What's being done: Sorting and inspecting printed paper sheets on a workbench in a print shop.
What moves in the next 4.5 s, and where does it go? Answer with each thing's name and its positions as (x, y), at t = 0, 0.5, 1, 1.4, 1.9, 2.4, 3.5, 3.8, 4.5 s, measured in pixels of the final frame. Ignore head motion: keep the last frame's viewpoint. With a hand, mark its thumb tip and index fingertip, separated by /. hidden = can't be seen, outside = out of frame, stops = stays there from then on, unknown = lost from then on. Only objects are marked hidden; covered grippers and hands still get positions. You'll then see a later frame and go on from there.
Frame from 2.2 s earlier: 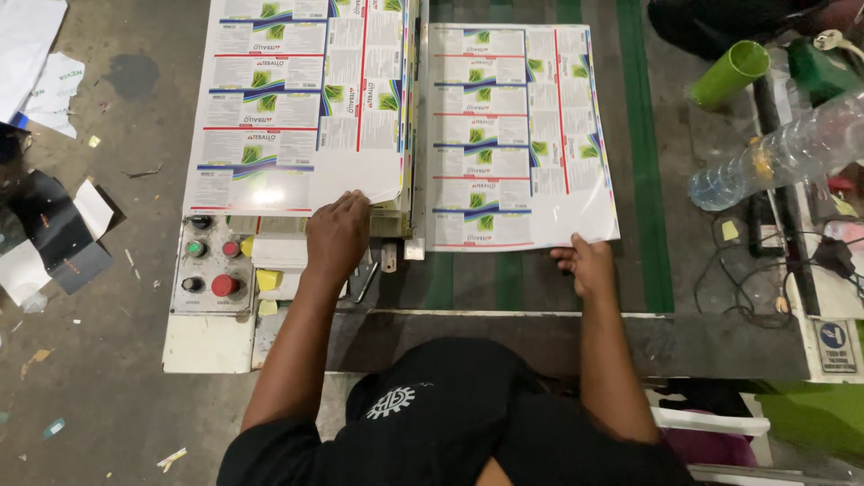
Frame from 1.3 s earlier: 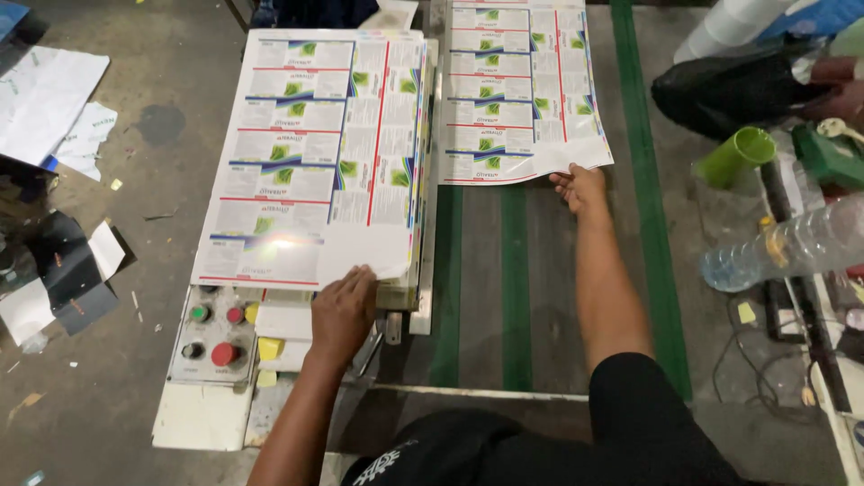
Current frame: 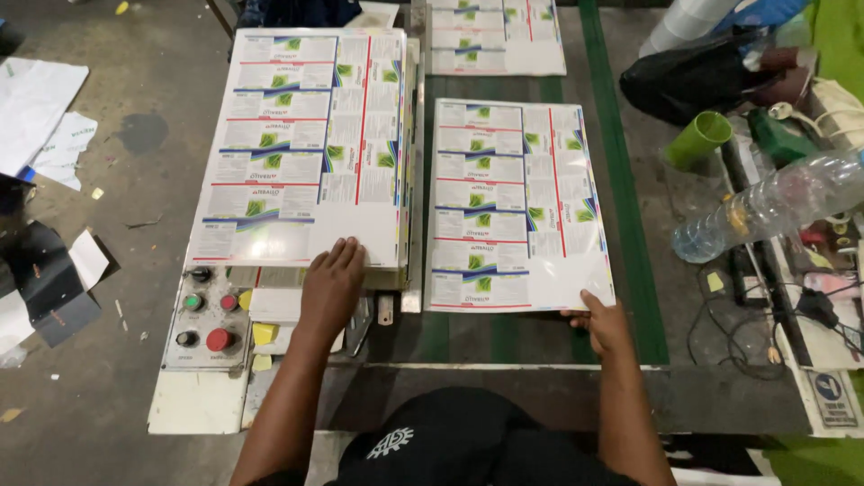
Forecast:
printed label sheet: (514, 200) (504, 123) (482, 63) (482, 63) (482, 63) (482, 63) hidden hidden hidden
printed label sheet: (306, 139) (312, 134) (325, 137) (396, 197) (510, 215) (504, 178) (498, 78) (498, 78) hidden
printed label sheet: hidden hidden (254, 140) (254, 140) (254, 140) (293, 147) (390, 228) (466, 239) (504, 198)
printed label sheet: hidden hidden hidden hidden hidden hidden (276, 159) (276, 159) (313, 160)
left hand: (356, 273)/(357, 248) (361, 256)/(362, 247) (380, 247)/(382, 232) (472, 310)/(471, 288) (369, 274)/(346, 235) (354, 254)/(356, 245) (470, 326)/(470, 305) (385, 269)/(376, 249) (359, 262)/(360, 249)
right hand: (582, 291)/(578, 284) (568, 201)/(563, 197) (540, 221)/(537, 213) (497, 281)/(487, 281) (593, 310)/(593, 299) (575, 261)/(574, 253) (509, 298)/(501, 298) (573, 315)/(568, 310) (577, 292)/(573, 286)

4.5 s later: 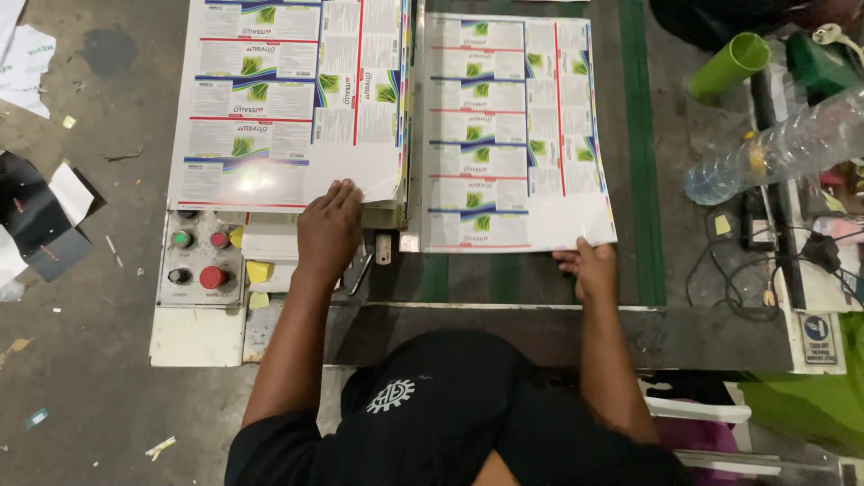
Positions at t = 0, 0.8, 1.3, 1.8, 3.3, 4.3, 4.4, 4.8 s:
printed label sheet: (514, 132) (528, 36) (528, 36) (528, 36) hidden hidden hidden hidden
printed label sheet: (294, 81) (352, 161) (425, 182) (523, 182) (555, 28) stops
printed label sheet: hidden (230, 96) (230, 96) (230, 96) (416, 201) (495, 188) (519, 183) (537, 166)
printed label sheet: hidden hidden hidden hidden (278, 76) (278, 76) (278, 76) (308, 78)
left hand: (355, 205)/(356, 191) (448, 252)/(446, 245) (436, 249)/(433, 233) (364, 222)/(352, 185) (485, 277)/(480, 269) (392, 222)/(351, 177) (386, 220)/(354, 178) (357, 199)/(358, 192)
right hand: (581, 237)/(577, 231) (505, 253)/(497, 240) (547, 252)/(542, 246) (617, 274)/(612, 269) (503, 260)/(487, 267) (603, 262)/(600, 260) (617, 266)/(614, 264) (611, 261)/(607, 254)

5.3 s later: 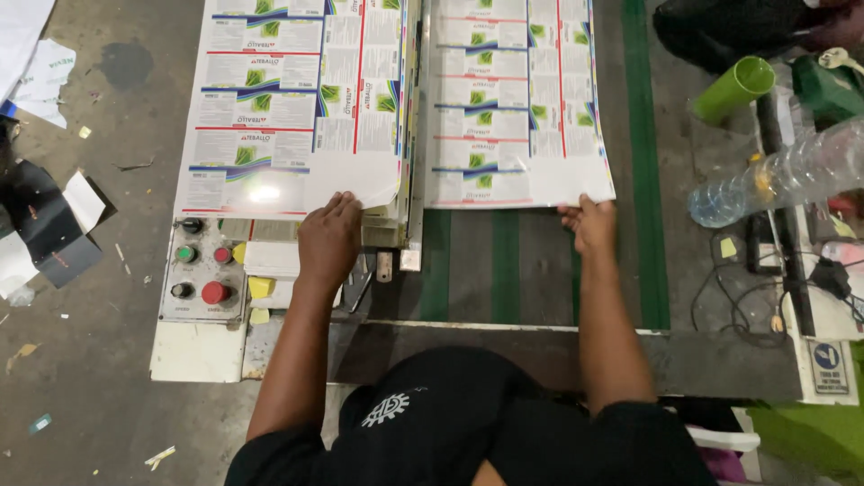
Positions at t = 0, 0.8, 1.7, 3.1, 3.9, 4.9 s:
printed label sheet: (516, 97) outside outside hidden hidden hidden
printed label sheet: (300, 89) (336, 140) (515, 167) (526, 16) (526, 16) hidden
printed label sheet: hidden (187, 113) (187, 113) (310, 253) (612, 217) (579, 60)
printed label sheet: hidden hidden hidden (234, 87) (325, 96) (335, 89)
left hand: (352, 214)/(356, 207) (426, 249)/(429, 239) (361, 233)/(338, 196) (476, 290)/(473, 267) (352, 227)/(361, 213) (362, 204)/(363, 197)
right hand: (583, 195)/(581, 186) (496, 244)/(488, 232) (595, 262)/(593, 256) (489, 258)/(478, 256) (596, 277)/(587, 273) (573, 192)/(576, 178)

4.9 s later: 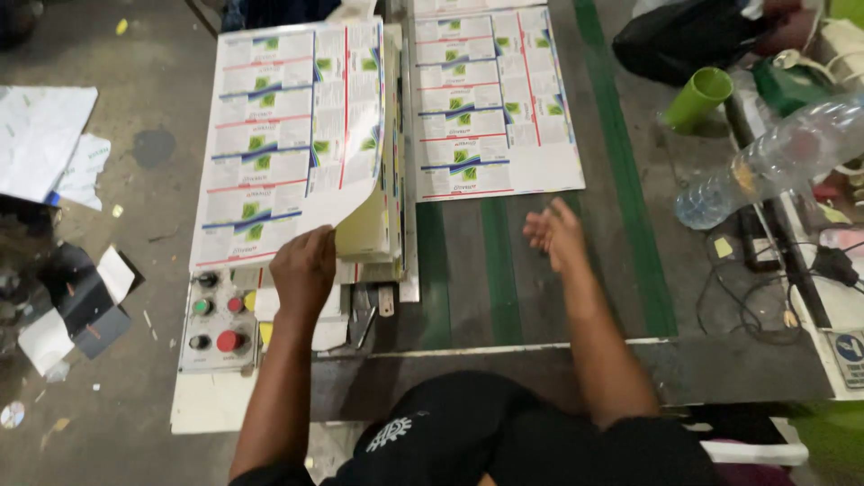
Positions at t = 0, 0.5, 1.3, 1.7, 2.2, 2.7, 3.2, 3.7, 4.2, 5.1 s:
printed label sheet: (290, 139) (370, 212) (478, 200) (469, 162) (434, 140) (434, 140) (434, 140) hidden hidden hidden
printed label sheet: hidden (241, 159) (241, 159) (246, 160) (253, 250) (378, 253) (472, 238) (432, 214) (386, 188) (386, 188)
printed label sheet: hidden hidden hidden hidden (159, 198) (159, 198) (159, 198) (205, 203) (149, 256) (390, 247)
left hand: (336, 239)/(336, 233) (464, 307)/(462, 289) (317, 265)/(323, 244) (316, 252)/(318, 250) (405, 300)/(404, 292) (414, 303)/(409, 291) (344, 270)/(325, 239) (328, 262)/(325, 252) (352, 279)/(351, 273) (389, 287)/(385, 268)
right hand: (544, 211)/(546, 198) (480, 280)/(468, 282) (569, 279)/(564, 272) (553, 238)/(549, 232) (495, 289)/(489, 276) (519, 300)/(512, 298) (584, 312)/(580, 307) (558, 280)/(553, 274) (539, 290)/(538, 276) (535, 309)/(530, 305)

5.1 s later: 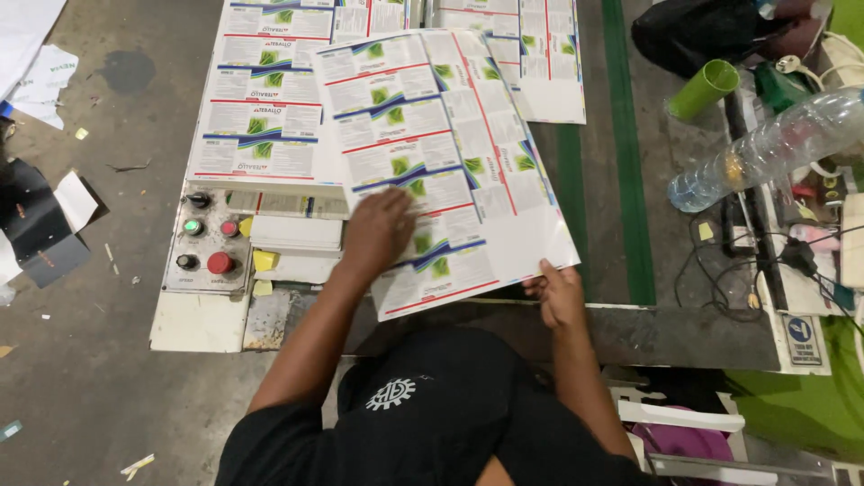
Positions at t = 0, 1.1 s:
printed label sheet: (439, 169) (501, 135)
printed label sheet: (277, 74) (348, 43)
left hand: (414, 224)/(410, 204) (359, 189)/(361, 175)
right hand: (544, 261)/(538, 258) (570, 243)/(568, 236)

